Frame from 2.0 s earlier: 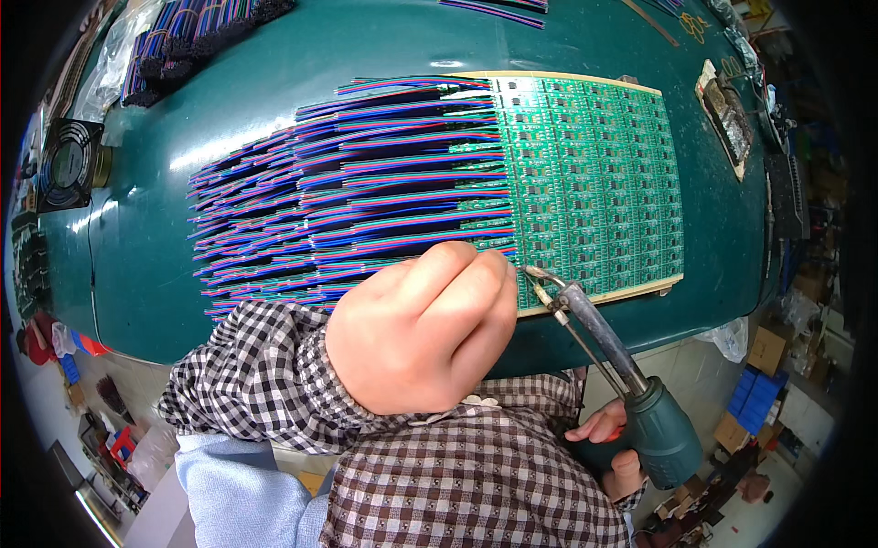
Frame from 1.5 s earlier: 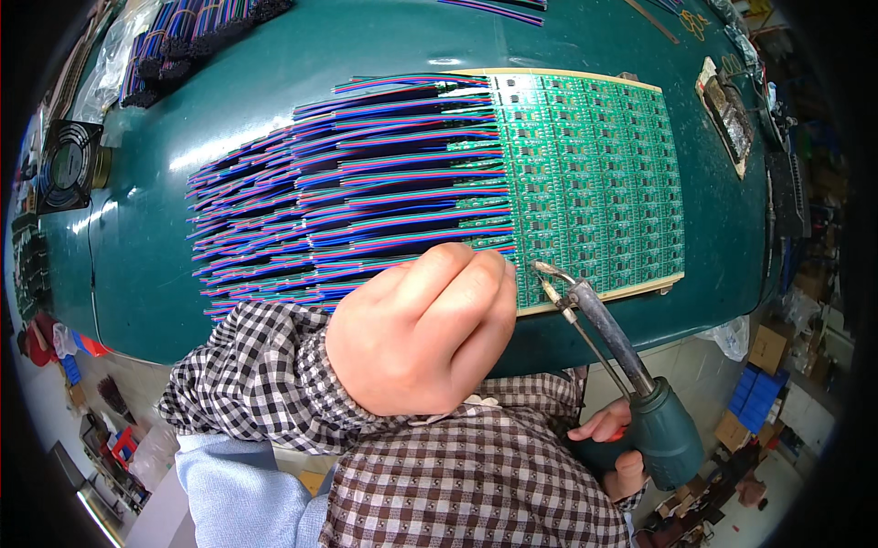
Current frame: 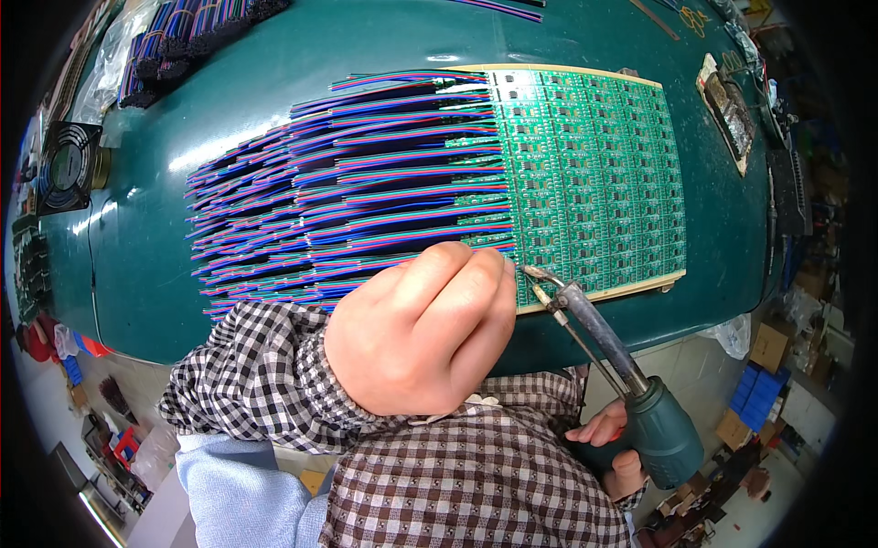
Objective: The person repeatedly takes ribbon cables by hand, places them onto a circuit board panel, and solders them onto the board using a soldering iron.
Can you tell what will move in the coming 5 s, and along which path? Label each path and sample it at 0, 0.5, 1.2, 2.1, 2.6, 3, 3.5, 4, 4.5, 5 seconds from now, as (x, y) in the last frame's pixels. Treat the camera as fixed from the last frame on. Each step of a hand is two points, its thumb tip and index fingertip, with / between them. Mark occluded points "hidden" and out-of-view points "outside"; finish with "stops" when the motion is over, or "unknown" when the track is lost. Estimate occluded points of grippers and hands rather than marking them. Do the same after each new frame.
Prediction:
green soldering gun: (648, 403) (650, 405) (721, 332) (714, 313) (707, 336) (692, 368) (673, 394) (648, 406) stops
multicolored ribbon cable: (497, 4) (497, 4) (497, 4) (505, 2) (564, 49) (514, 263) (515, 276) stops
left hand: (467, 310)/(501, 265) (466, 314)/(500, 269) (488, 117)/(538, 94) (483, 12)/(474, 5) (522, 90)/(520, 72) (468, 318)/(510, 273) (473, 321)/(507, 282) (471, 321)/(501, 283) stops
right hand: (611, 474)/(607, 417) (629, 464)/(609, 404) (722, 378)/(685, 331) (722, 353)/(681, 322) (711, 382)/(667, 345) (690, 421)/(651, 372) (658, 457)/(624, 402) (626, 464)/(601, 421) (621, 463)/(601, 413) (622, 465)/(598, 420)

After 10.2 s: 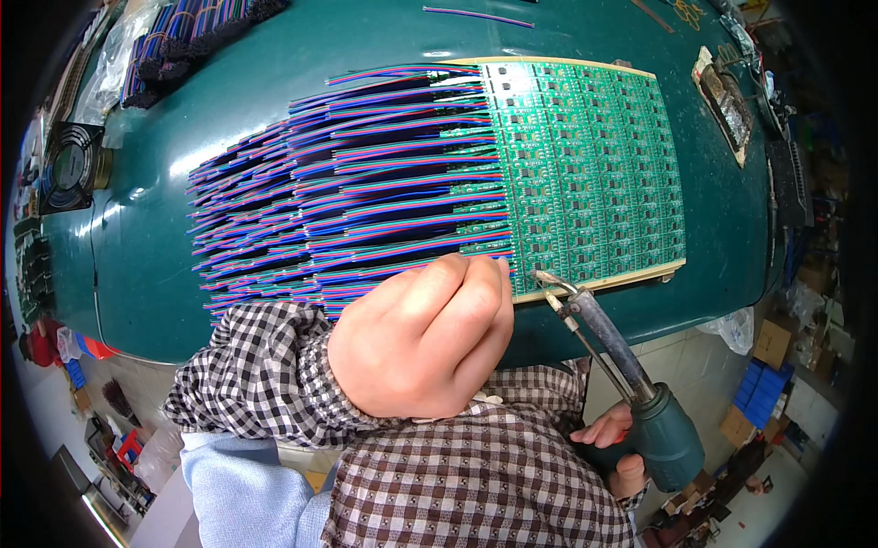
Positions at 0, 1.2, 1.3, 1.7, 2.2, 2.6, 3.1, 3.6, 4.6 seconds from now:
green soldering gun: (652, 406) (727, 310) (732, 322) (710, 344) (674, 396) (652, 409) stops
multicolored ribbon cable: (513, 274) (416, 311) (416, 311) hidden hidden hidden hidden hidden hidden
multicolored ribbon cable: (479, 15) (506, 38) (512, 6) (528, 273) (516, 290) stops
left hand: (470, 312)/(500, 270) (496, 25)/(491, 14) (504, 13)/(501, 11) (479, 298)/(513, 265) (471, 331)/(505, 288) (465, 333)/(501, 288) stops
right hand: (620, 477)/(610, 418) (736, 348)/(696, 313) (738, 358)/(697, 318) (714, 398)/(670, 352) (659, 452)/(627, 402) (619, 471)/(609, 419) (617, 465)/(604, 405) stops

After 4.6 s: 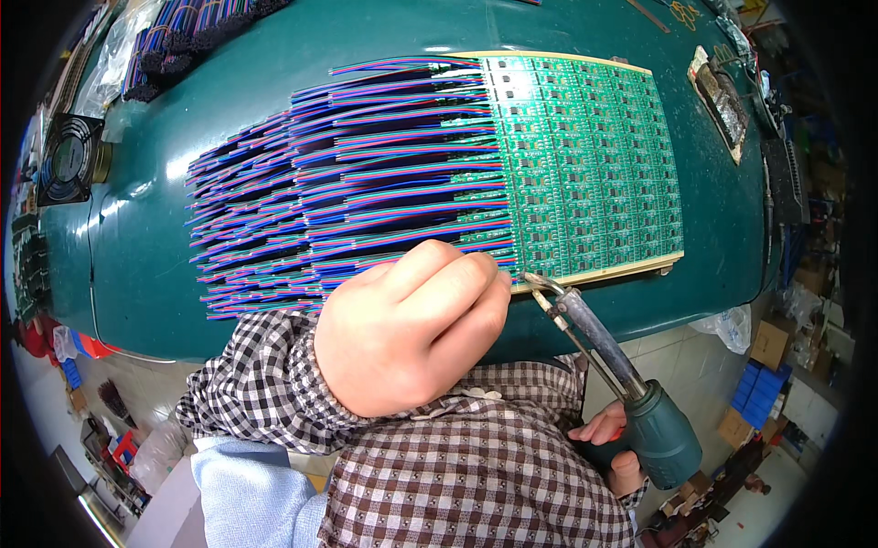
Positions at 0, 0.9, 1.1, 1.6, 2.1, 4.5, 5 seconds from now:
green soldering gun: (645, 403) (647, 405) (646, 404) (650, 406) (647, 405) (648, 407) (692, 372)
right hand: (619, 461)/(604, 399) (622, 460)/(602, 407) (618, 463)/(600, 406) (620, 467)/(605, 408) (620, 468)/(606, 413) (620, 478)/(607, 432) (694, 426)/(654, 378)

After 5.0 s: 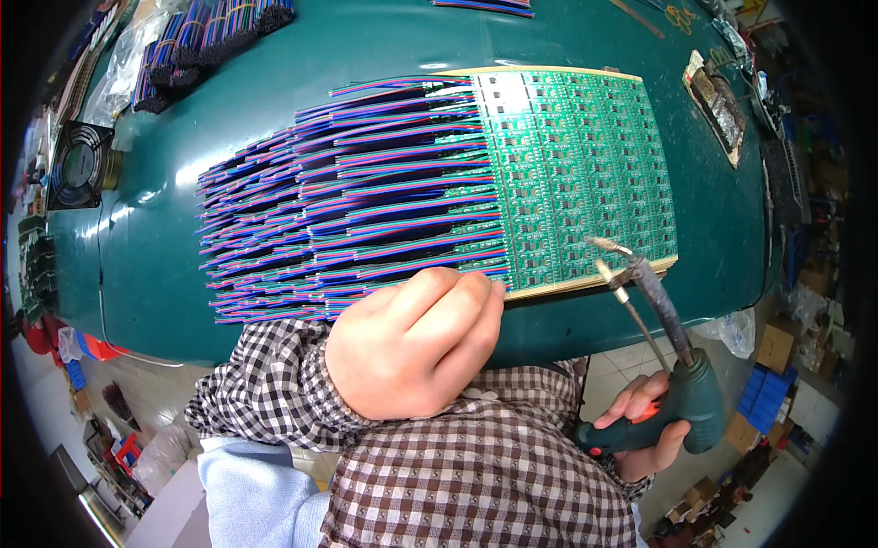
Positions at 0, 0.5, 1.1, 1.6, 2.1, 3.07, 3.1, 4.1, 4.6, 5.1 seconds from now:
green soldering gun: (689, 375) (761, 256) (736, 223) (771, 242) (733, 233) (688, 216) (688, 217) (689, 225) stops
multicolored ribbon cable: (505, 288) (476, 297) (438, 309) stops
multicolored ribbon cable: hidden hidden (514, 30) (528, 24) (514, 82) (515, 74) stops
left hand: (458, 329)/(491, 289) (450, 324)/(501, 277) (494, 23)/(491, 14) (480, 29)/(508, 11) (478, 130)/(506, 80) (484, 123)/(511, 72) stops
right hand: (690, 429)/(651, 381) (770, 279)/(738, 251) (749, 247)/(717, 227) (779, 275)/(741, 238) (750, 288)/(693, 247) (691, 272)/(649, 258) (690, 272)/(649, 260) (693, 276)/(652, 245) (688, 279)/(650, 246) (695, 275)/(654, 243)

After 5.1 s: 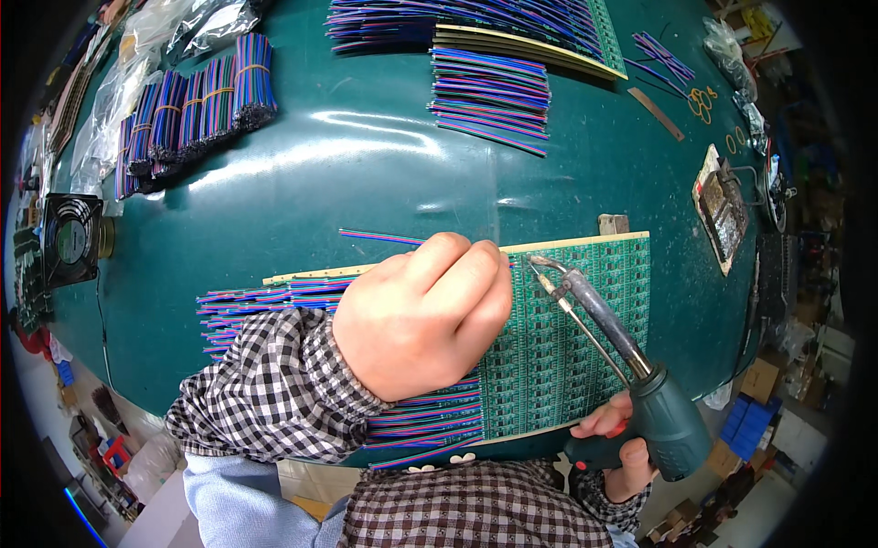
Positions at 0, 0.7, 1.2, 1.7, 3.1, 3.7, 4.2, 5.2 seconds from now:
green soldering gun: (650, 388) (645, 390) (648, 392) (645, 392) (708, 372) (705, 371) (677, 385) (642, 396)
multicolored ribbon cable: (514, 262) (513, 263) (513, 262) (512, 264) (482, 265) stops
multicolored ribbon cable: (492, 138) (492, 138) (492, 138) (492, 138) (492, 138) (527, 164) (513, 276) (513, 277)
left hand: (471, 306)/(503, 261) (473, 305)/(502, 260) (472, 307)/(499, 262) (470, 305)/(500, 263) (499, 174)/(529, 159) (481, 180)/(521, 158) (479, 320)/(513, 281) (475, 323)/(504, 280)
right hand: (632, 446)/(616, 389) (626, 449)/(610, 392) (626, 451)/(611, 393) (627, 450)/(609, 395) (711, 410)/(670, 378) (711, 413)/(670, 378) (676, 437)/(647, 382) (624, 453)/(609, 396)

